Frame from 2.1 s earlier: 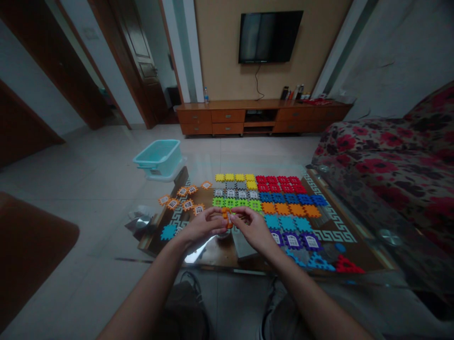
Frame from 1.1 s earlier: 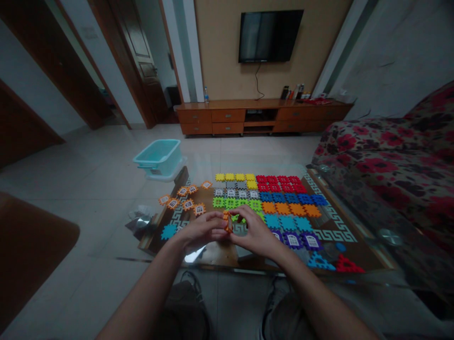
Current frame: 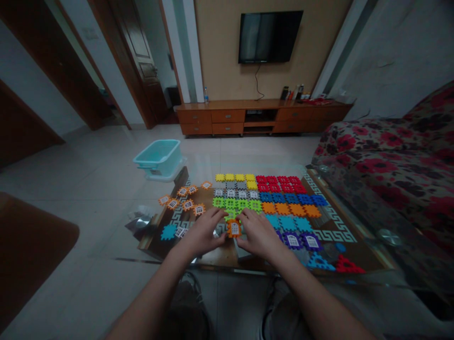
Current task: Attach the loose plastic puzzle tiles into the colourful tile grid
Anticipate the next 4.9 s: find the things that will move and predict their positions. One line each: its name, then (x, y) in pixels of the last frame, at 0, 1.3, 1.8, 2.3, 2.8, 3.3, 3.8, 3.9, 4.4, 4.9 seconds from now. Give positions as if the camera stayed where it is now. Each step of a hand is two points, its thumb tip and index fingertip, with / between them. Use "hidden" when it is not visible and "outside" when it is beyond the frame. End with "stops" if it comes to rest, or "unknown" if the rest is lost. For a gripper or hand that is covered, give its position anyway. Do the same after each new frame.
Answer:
stacked orange tiles with white window centre: (234, 229) (233, 226) (232, 222) (232, 225) (234, 225) (234, 226) (234, 226) (235, 226) (243, 225) (247, 229)
left hand: (223, 235)/(232, 217) (224, 233)/(230, 223) (223, 228)/(229, 216) (223, 229)/(228, 219) (225, 237)/(229, 219) (225, 235)/(230, 220) (226, 237)/(230, 222) (227, 236)/(230, 223) (236, 235)/(237, 221) (240, 239)/(241, 226)
right hand: (239, 236)/(237, 222) (239, 236)/(235, 216) (244, 227)/(241, 217) (245, 231)/(241, 221) (244, 230)/(241, 220) (244, 231)/(241, 221) (245, 232)/(242, 222) (246, 232)/(243, 222) (254, 232)/(251, 221) (259, 235)/(255, 225)

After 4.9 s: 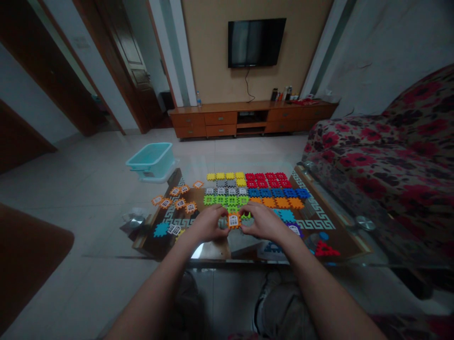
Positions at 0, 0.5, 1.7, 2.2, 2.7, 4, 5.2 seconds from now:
stacked orange tiles with white window centre: (233, 221) (239, 226) (247, 227) (248, 227) (247, 227) (248, 227) hidden
left hand: (227, 230)/(228, 219) (233, 235)/(233, 224) (239, 235)/(237, 224) (240, 236)/(238, 225) (240, 235)/(238, 225) (240, 235)/(239, 226) (202, 215)/(200, 211)
right hand: (244, 226)/(241, 217) (269, 215)/(263, 210) (263, 208)/(258, 202) (263, 209)/(258, 203) (263, 210)/(258, 204) (260, 213)/(257, 211) (235, 233)/(231, 233)

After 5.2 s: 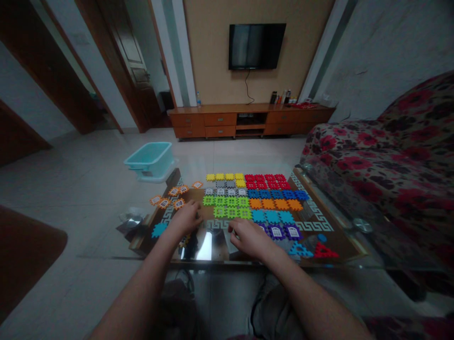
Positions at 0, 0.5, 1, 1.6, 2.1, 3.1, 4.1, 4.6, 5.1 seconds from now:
orange tile with white window centre: (178, 203) hidden hidden hidden hidden (213, 206) (231, 206) stops
orange tile with white window centre: (190, 207) (190, 207) (190, 207) (189, 210) (189, 208) (209, 208) (211, 204) (215, 206) (217, 205)
left hand: (201, 215)/(199, 212) (194, 209)/(191, 202) (191, 211)/(190, 206) (191, 213)/(185, 210) (188, 213)/(185, 205) (216, 211)/(214, 210) (215, 207)/(211, 199) (216, 203)/(217, 198) (217, 205)/(220, 198)
right hand: (235, 234)/(231, 234) (219, 250)/(218, 249) (219, 251)/(218, 250) (219, 252)/(219, 251) (219, 253)/(218, 251) (223, 217)/(224, 208) (231, 206)/(238, 205) (229, 208)/(234, 205) (230, 206)/(232, 201)

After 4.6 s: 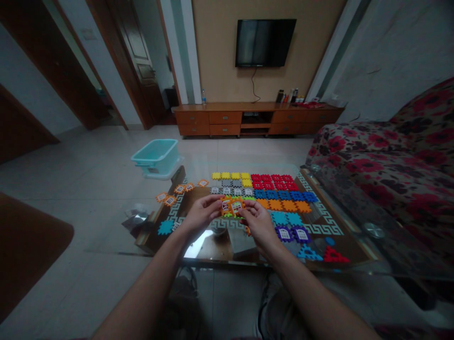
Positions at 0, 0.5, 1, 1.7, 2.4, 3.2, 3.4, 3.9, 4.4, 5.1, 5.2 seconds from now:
orange tile with white window centre: (238, 207) (236, 206) (235, 206) (233, 208) (228, 217) stops
orange tile with white window centre: (226, 206) (228, 205) (229, 204) (229, 207) (226, 218) stops
left hand: (225, 202)/(225, 198) (226, 205)/(228, 197) (231, 218)/(232, 195) (233, 220)/(230, 201) (229, 212)/(230, 216) (229, 214)/(231, 218) (230, 211)/(232, 219) (230, 211)/(232, 217) (226, 209)/(228, 213) (228, 213)/(231, 216) unknown
right hand: (238, 208)/(243, 205) (239, 206)/(241, 201) (239, 204)/(241, 200) (235, 208)/(234, 203) (227, 227)/(224, 204) (229, 228)/(224, 207) (230, 227)/(225, 207) (230, 226)/(225, 207) (231, 226)/(228, 207) stops

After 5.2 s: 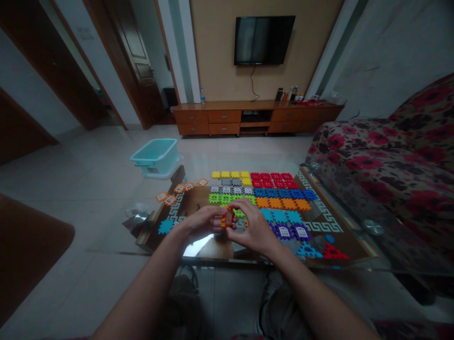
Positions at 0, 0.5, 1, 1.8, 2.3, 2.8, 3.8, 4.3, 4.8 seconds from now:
orange tile with white window centre: (229, 217) (238, 217) (236, 222) (235, 220) (232, 220) (236, 224) stops
orange tile with white window centre: (225, 220) (236, 218) (235, 224) (234, 222) (232, 222) (236, 226) stops
right hand: (232, 226)/(228, 208) (239, 224)/(237, 210) (237, 230)/(237, 218) (237, 228)/(236, 216) (248, 221)/(243, 203) (260, 213)/(251, 201) (257, 214)/(250, 203) stops

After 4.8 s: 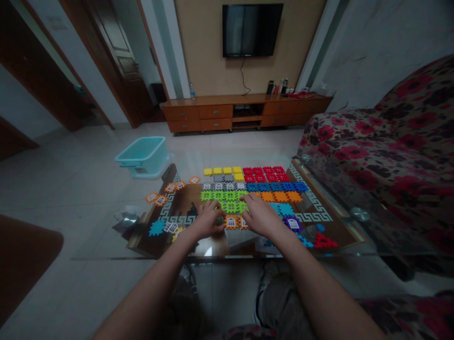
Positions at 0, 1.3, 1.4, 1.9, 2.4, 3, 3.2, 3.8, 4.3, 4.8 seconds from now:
left hand: (224, 226)/(226, 217) (224, 227)/(226, 218) (225, 227)/(226, 218) (225, 226)/(226, 218) (224, 227)/(226, 218) (224, 226)/(226, 218) (224, 226)/(226, 217) (211, 219)/(216, 209) (169, 200)/(163, 194) (164, 202)/(157, 195)
right hand: (247, 211)/(241, 201) (247, 212)/(241, 201) (247, 212)/(241, 201) (246, 212)/(240, 202) (247, 213)/(241, 203) (247, 213)/(240, 204) (247, 213)/(240, 204) (251, 211)/(245, 210) (221, 251)/(219, 251) (210, 267)/(210, 265)

